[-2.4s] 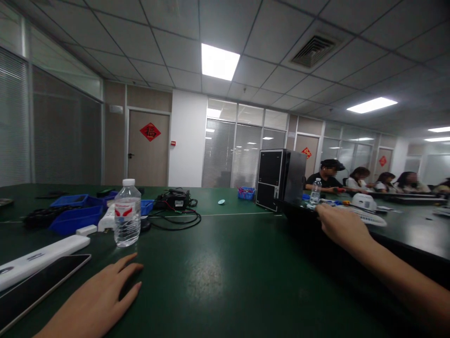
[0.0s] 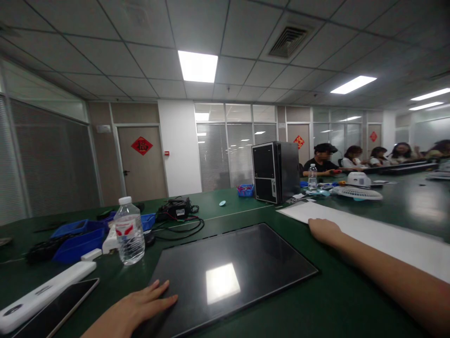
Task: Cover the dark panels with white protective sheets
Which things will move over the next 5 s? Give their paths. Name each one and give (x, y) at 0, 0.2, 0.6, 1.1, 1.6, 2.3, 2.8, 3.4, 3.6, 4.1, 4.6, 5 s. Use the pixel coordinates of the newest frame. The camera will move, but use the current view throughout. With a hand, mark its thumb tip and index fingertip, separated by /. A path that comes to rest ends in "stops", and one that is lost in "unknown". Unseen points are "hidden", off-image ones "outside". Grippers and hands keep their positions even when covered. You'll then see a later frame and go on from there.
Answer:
translucent white sheet: hidden (364, 234) (340, 236) (242, 256) (228, 263) (223, 271) (222, 272) (222, 272) (222, 272) (222, 272) (222, 272) hidden
translucent white sheet: hidden hidden hidden (364, 237) (364, 237) (364, 237) (364, 237) (370, 237) (367, 238) (274, 247) (249, 257) (233, 267)

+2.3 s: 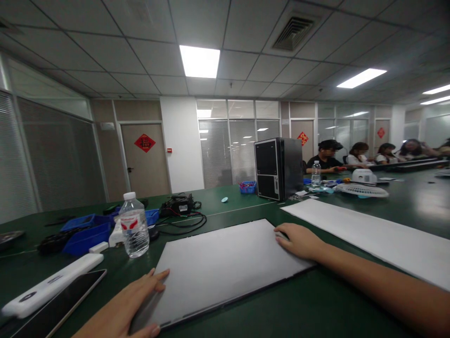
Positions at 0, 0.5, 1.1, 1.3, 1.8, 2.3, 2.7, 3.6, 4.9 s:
translucent white sheet: (369, 234) (369, 234) (375, 233) (372, 234) (277, 241) (252, 251) (235, 260) (225, 264) (225, 267)
left hand: (155, 324)/(164, 282) (155, 324)/(165, 276) (156, 328)/(168, 284) (151, 329)/(167, 284) (148, 330)/(167, 283) (152, 327)/(168, 283) (148, 330)/(166, 283) (151, 328)/(168, 284) (148, 331)/(167, 285)
right hand: (276, 238)/(273, 233) (283, 229)/(280, 226) (319, 221)/(318, 222) (314, 220)/(312, 221) (274, 258)/(271, 258) (276, 238)/(278, 239) (271, 249)/(272, 250) (268, 280)/(250, 255) (306, 223)/(306, 227)

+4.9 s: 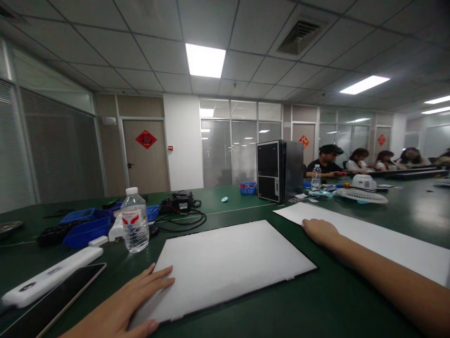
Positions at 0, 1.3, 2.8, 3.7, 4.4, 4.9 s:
opaque white sheet: (362, 237) (253, 247) (222, 262) stops
translucent grayish sheet: hidden (372, 239) (372, 239) (369, 239) (351, 236) (261, 246)
right hand: (306, 226)/(306, 229) (281, 233)/(284, 237) (269, 253)/(265, 251) (298, 226)/(308, 222) (301, 223)/(300, 227) (273, 249)/(269, 248)

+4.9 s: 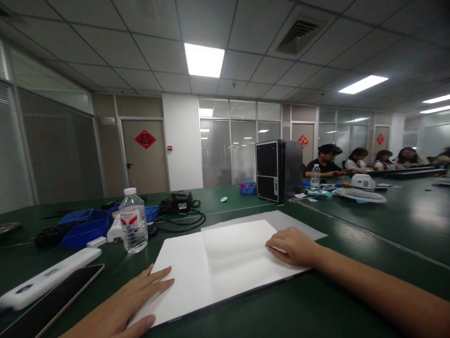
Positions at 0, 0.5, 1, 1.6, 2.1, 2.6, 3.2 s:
translucent grayish sheet: (260, 246) (243, 255) (235, 253) (227, 256) (225, 261) stops
left hand: (147, 321)/(166, 283) (146, 323)/(165, 283) (142, 331)/(164, 279) (145, 328)/(166, 280) (146, 325)/(165, 284) (147, 323)/(166, 280) (150, 323)/(168, 284)
right hand: (272, 249)/(268, 248) (279, 234)/(279, 235) (270, 244)/(272, 247) (272, 260)/(266, 259) (279, 278)/(262, 255) (285, 288)/(263, 257) (278, 252)/(269, 245)

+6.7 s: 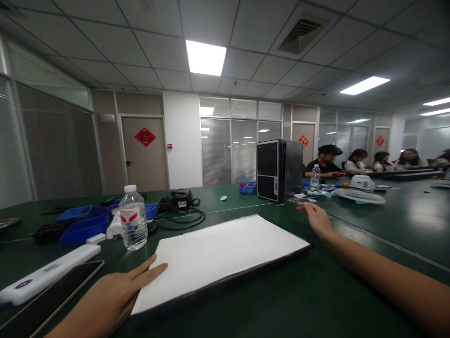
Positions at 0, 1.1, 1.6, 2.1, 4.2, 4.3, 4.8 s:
dark glossy display panel: (221, 277) (232, 258) (307, 216) (354, 224) hidden hidden hidden
opaque white sheet: (219, 255) (229, 240) hidden hidden hidden hidden hidden
translucent grayish sheet: (219, 254) (228, 239) hidden hidden hidden hidden hidden
left hand: (140, 288)/(163, 264) (153, 281)/(155, 248) (149, 282)/(152, 262) (152, 281)/(152, 261) (153, 283)/(156, 273) (152, 281)/(156, 269) (148, 287)/(155, 268)
right hand: (302, 202)/(296, 204) (276, 234)/(268, 232) (315, 201)/(314, 198) (337, 202)/(336, 204) (315, 228)/(309, 222) (315, 228)/(307, 222) (313, 224)/(302, 219)

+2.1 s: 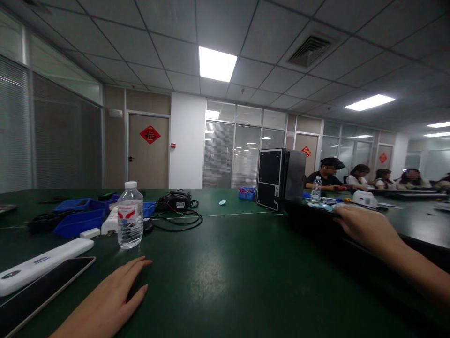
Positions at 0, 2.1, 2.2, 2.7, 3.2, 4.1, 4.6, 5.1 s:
translucent white sheet: hidden (372, 254) (371, 255) (369, 255) (370, 256) (272, 249) (241, 271) (230, 275)
left hand: (145, 284)/(147, 263) (146, 287)/(150, 276) (145, 285)/(150, 272) (140, 290)/(149, 270) (141, 292)/(153, 271) (144, 298)/(153, 270) (140, 294)/(150, 269) (145, 302)/(154, 272)
right hand: (341, 217)/(340, 219) (317, 243)/(310, 236) (316, 242)/(308, 236) (315, 239)/(303, 232) (309, 241)/(310, 240) (280, 268)/(275, 265) (289, 245)/(289, 248) (283, 260)/(281, 263)

